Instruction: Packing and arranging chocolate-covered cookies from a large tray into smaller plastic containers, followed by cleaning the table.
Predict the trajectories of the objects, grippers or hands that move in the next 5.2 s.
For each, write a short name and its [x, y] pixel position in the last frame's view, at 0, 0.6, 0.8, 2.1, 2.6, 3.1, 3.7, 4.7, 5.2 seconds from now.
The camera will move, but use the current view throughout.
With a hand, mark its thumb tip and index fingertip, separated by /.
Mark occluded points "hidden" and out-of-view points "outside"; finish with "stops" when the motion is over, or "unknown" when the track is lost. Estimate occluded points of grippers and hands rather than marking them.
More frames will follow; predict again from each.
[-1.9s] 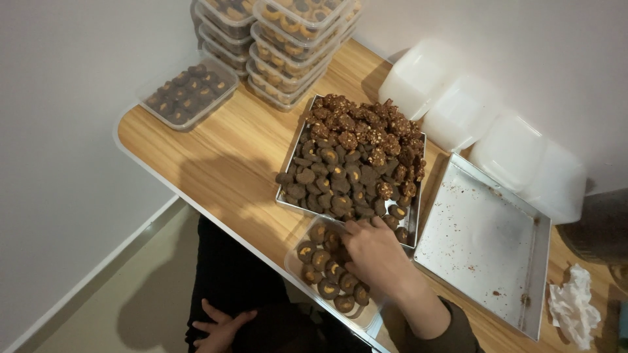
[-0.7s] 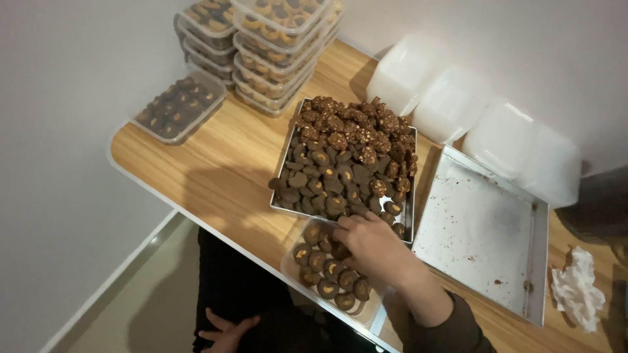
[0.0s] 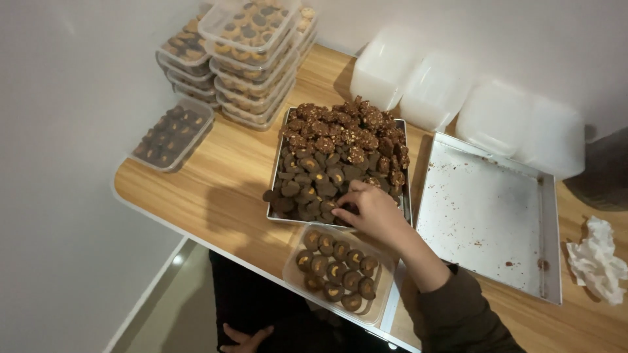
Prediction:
round chocolate cookie with cashew: hidden [348, 207] [352, 210] [353, 252] stops
left hand: [276, 333]/[251, 325] [276, 326]/[247, 318] [275, 322]/[221, 327] [271, 349]/[268, 323] [253, 335]/[225, 334] [259, 351]/[268, 326] [252, 347]/[266, 332] outside/[223, 339] outside/[232, 329]
right hand: [332, 212]/[339, 205] [337, 214]/[339, 204] [335, 224]/[343, 205] [361, 245]/[357, 253] [363, 243]/[361, 253] [368, 244]/[361, 253] [333, 237]/[341, 231] [350, 194]/[353, 189] [350, 196]/[352, 187]

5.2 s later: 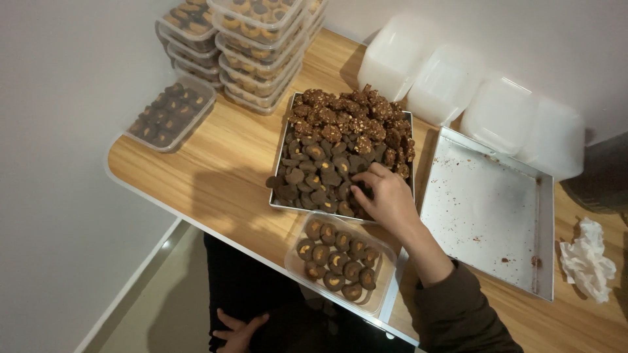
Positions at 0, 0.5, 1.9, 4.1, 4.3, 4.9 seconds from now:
round chocolate cookie with cashew: [362, 189] [358, 195] [368, 256] stops
left hand: [221, 346]/[223, 317] outside/[224, 321] [250, 318]/[220, 316] outside/[210, 328] outside/[213, 325] [231, 341]/[218, 325]
right hand: [353, 188]/[355, 179] [343, 202]/[353, 183] [385, 261]/[386, 269] [368, 269]/[360, 240] [357, 222]/[357, 212] [354, 198]/[355, 186]

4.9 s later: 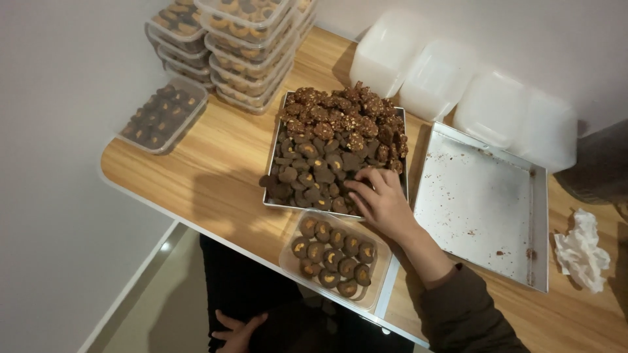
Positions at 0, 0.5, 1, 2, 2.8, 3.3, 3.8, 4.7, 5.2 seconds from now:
left hand: [230, 340]/[217, 325] [186, 343]/[224, 318] outside/[208, 326] outside/[209, 329] outside/[215, 321] [239, 329]/[245, 327] [199, 325]/[227, 316] outside/[228, 321] [267, 331]/[255, 308]
right hand: [348, 194]/[349, 182] [345, 200]/[348, 185] [347, 199]/[348, 183] [356, 188]/[357, 166] [352, 188]/[354, 161] [349, 188]/[348, 168] [349, 190]/[348, 174] [346, 196]/[356, 189] [346, 199]/[354, 191]

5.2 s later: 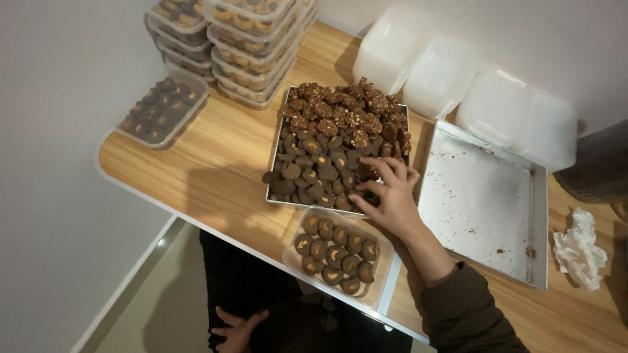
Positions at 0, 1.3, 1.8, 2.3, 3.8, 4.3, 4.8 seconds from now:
round chocolate cookie with cashew: hidden [373, 196] [372, 195] [368, 197] [313, 245] stops
left hand: [266, 328]/[254, 305] [258, 323]/[244, 309] [250, 334]/[238, 308] [214, 351]/[208, 321] [231, 343]/[220, 317] [199, 348]/[218, 322] [219, 352]/[205, 331]
right hand: [350, 197]/[358, 189] [360, 204]/[360, 191] [361, 202]/[360, 190] [363, 201]/[354, 191] [299, 256]/[304, 228] [298, 256]/[303, 230] [298, 253]/[304, 237]

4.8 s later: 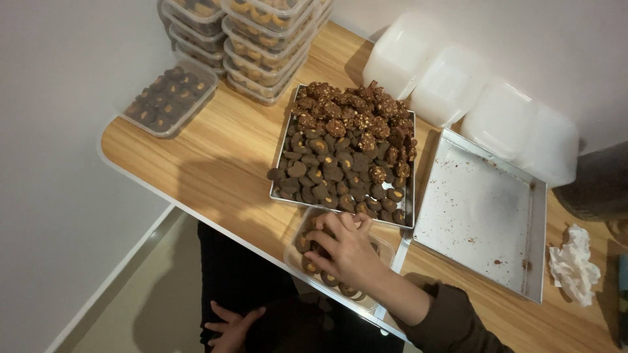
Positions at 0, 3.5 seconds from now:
right hand: [305, 253]/[311, 237] [375, 194]/[387, 194]

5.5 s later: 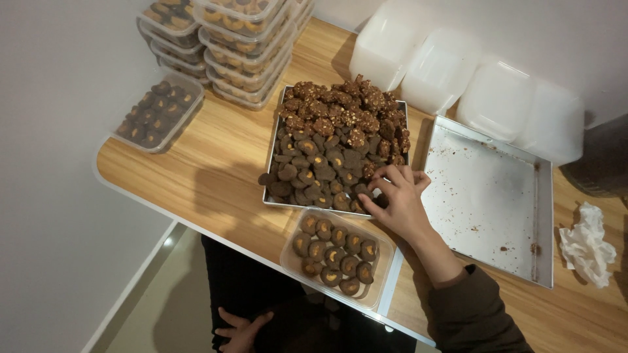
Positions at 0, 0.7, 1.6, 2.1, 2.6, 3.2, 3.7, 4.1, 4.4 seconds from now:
round chocolate cookie with cashew: [380, 198] [380, 199] [381, 200] [383, 198] [380, 196] [325, 254] [334, 257] stops
left hand: outside/[220, 320] outside/[215, 325] [263, 303]/[225, 316] [246, 319]/[226, 319] [223, 350]/[224, 320] outside/[206, 342] outside/[208, 335] outside/[205, 343] outside/[206, 335]
right hand: [359, 198]/[370, 191] [360, 199]/[370, 191] [364, 197]/[370, 191] [369, 194]/[369, 186] [368, 193]/[366, 184] [324, 257]/[321, 255] [318, 271]/[323, 240] [318, 268]/[321, 245] [316, 262]/[316, 239]

